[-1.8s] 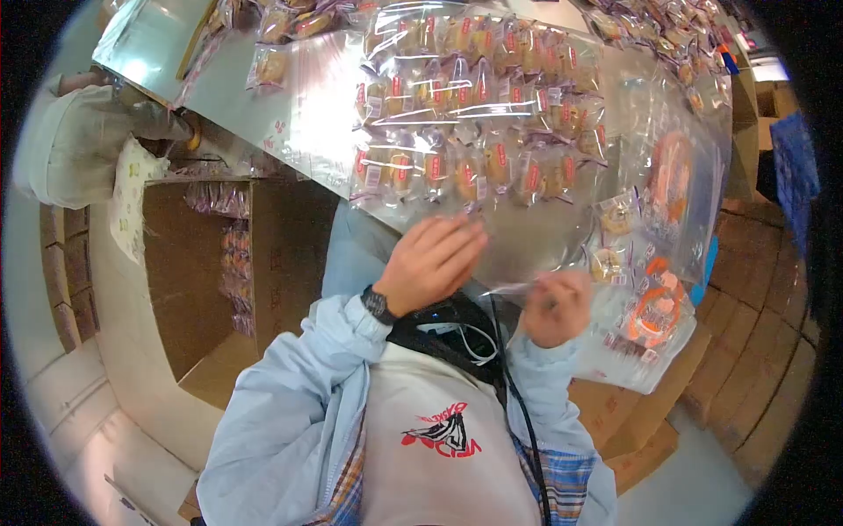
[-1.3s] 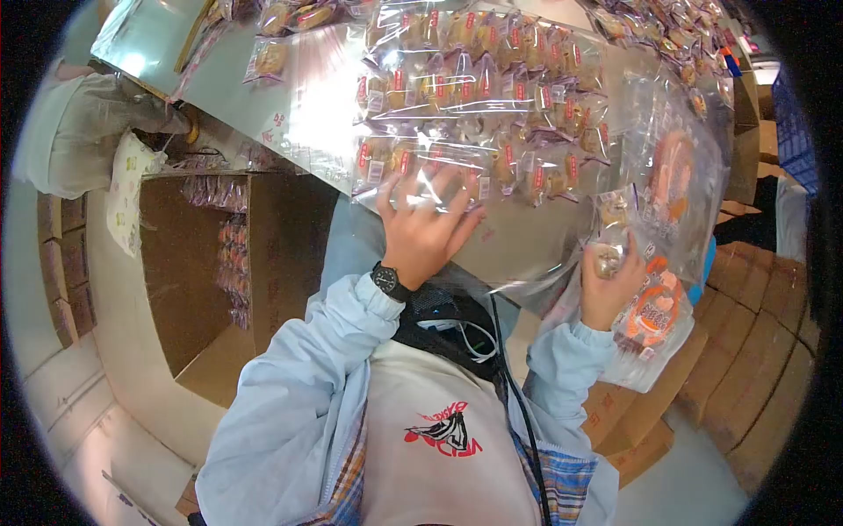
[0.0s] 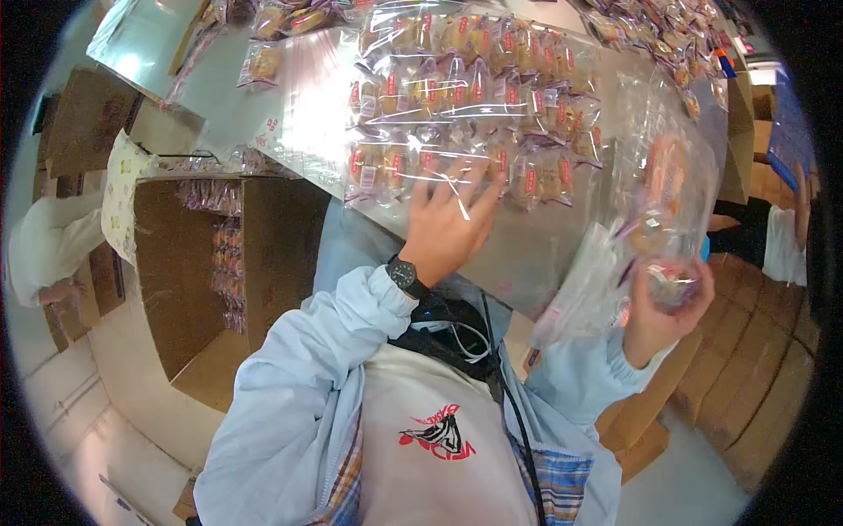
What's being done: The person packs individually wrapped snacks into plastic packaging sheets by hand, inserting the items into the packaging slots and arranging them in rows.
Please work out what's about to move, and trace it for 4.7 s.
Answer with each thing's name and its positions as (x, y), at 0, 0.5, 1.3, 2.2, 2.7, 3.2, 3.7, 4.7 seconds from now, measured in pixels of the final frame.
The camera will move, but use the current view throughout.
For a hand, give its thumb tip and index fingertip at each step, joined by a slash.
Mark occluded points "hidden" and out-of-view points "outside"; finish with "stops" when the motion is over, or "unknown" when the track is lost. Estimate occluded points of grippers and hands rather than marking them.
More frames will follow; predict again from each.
small cake in purple-edged wrapper: (670, 283) (529, 257) (503, 235) (512, 202) (532, 202) (532, 246) (491, 245) (525, 201)
small cake in purple-edged wrapper: (649, 233) (527, 221) hidden hidden hidden hidden hidden hidden
left hand: (488, 210)/(497, 185) (494, 207)/(497, 184) (481, 194)/(491, 172) (475, 198)/(494, 171) (501, 203)/(527, 167) (501, 194)/(515, 164) (472, 200)/(485, 168) (469, 196)/(486, 162)
right hand: (632, 263)/(678, 252) (508, 255)/(541, 224) (467, 251)/(515, 199) (509, 216)/(532, 182) (526, 208)/(555, 172) (519, 243)/(546, 214) (473, 255)/(503, 242) (505, 203)/(543, 203)

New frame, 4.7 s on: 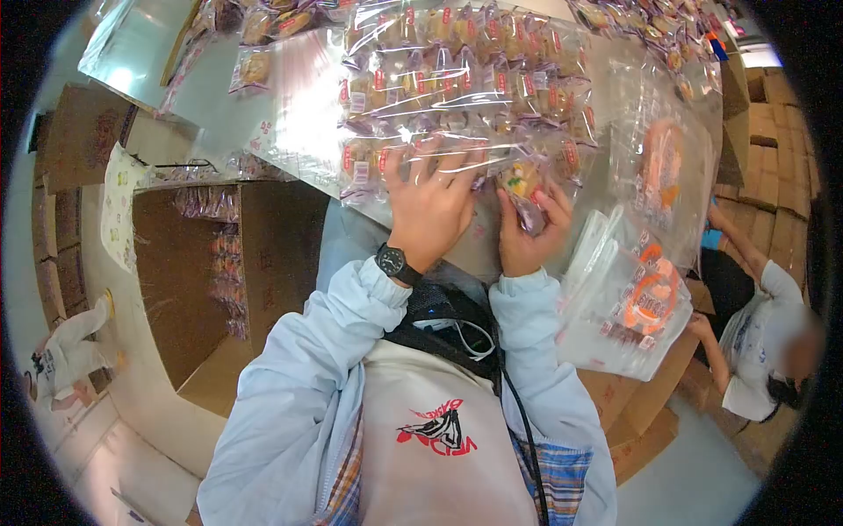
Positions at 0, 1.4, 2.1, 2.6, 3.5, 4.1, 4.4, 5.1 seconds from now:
small cake in purple-edged wrapper: (523, 191) (516, 251) (480, 220) (497, 221) (506, 229) (502, 219) (506, 211) (513, 190)
left hand: (466, 189)/(481, 154) (457, 250)/(474, 229) (442, 198)/(444, 166) (463, 188)/(482, 157) (456, 201)/(472, 174) (465, 197)/(481, 167) (465, 188)/(482, 157) (453, 186)/(466, 163)
right hand: (503, 194)/(541, 192) (483, 267)/(539, 234) (476, 246)/(489, 182) (482, 232)/(503, 191) (490, 242)/(522, 217) (483, 242)/(515, 230) (491, 234)/(513, 217) (503, 203)/(520, 181)

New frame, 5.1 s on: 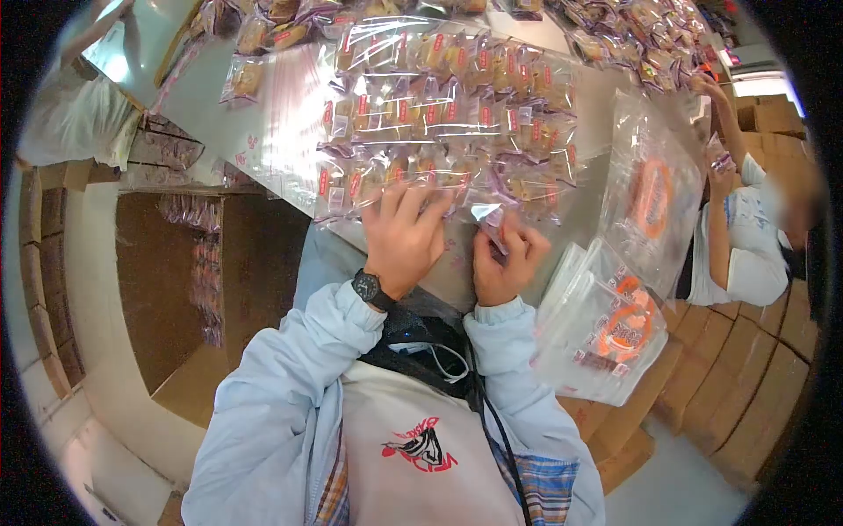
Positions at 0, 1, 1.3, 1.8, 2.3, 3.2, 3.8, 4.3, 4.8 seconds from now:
large clear plastic bag with rows of snacks: (445, 147) (448, 151) (450, 148) (450, 149) (447, 150) (450, 145) (437, 156) stops
small cake in purple-edged wrapper: (493, 224) (500, 226) (504, 225) (517, 210) (529, 196) hidden hidden hidden hidden
left hand: (433, 218)/(448, 196) (474, 231)/(495, 180) (482, 231)/(505, 186) (482, 239)/(512, 201) (485, 221)/(509, 181) (500, 219)/(511, 169) (490, 234)/(513, 207) (505, 240)/(533, 210) (507, 235)/(535, 206)
right hand: (482, 235)/(500, 216) (488, 234)/(502, 206) (485, 249)/(515, 194) (521, 213)/(530, 194) (522, 213)/(540, 200) (530, 240)/(552, 228) (529, 239)/(545, 222) (527, 256)/(544, 231) (533, 263)/(535, 248)

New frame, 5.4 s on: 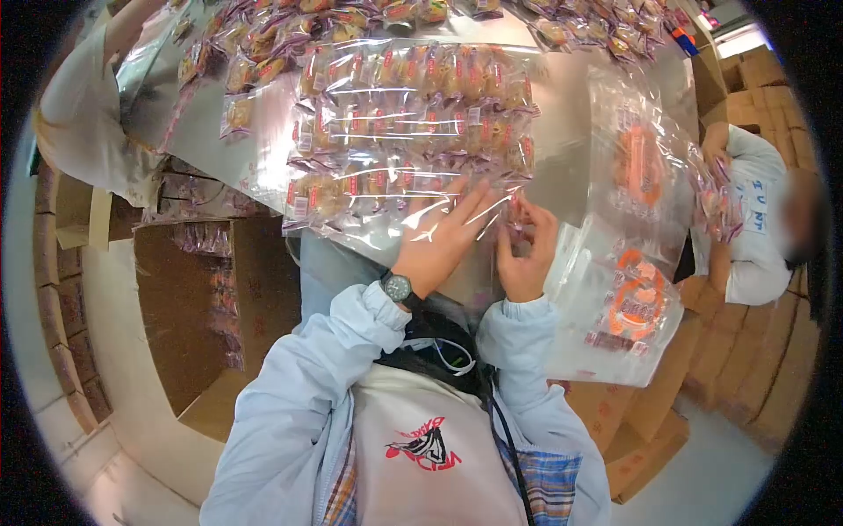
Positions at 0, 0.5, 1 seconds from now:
left hand: (468, 229)/(491, 196) (468, 226)/(484, 191) (487, 235)/(504, 208)
right hand: (501, 229)/(522, 196) (505, 231)/(518, 203) (520, 238)/(526, 227)

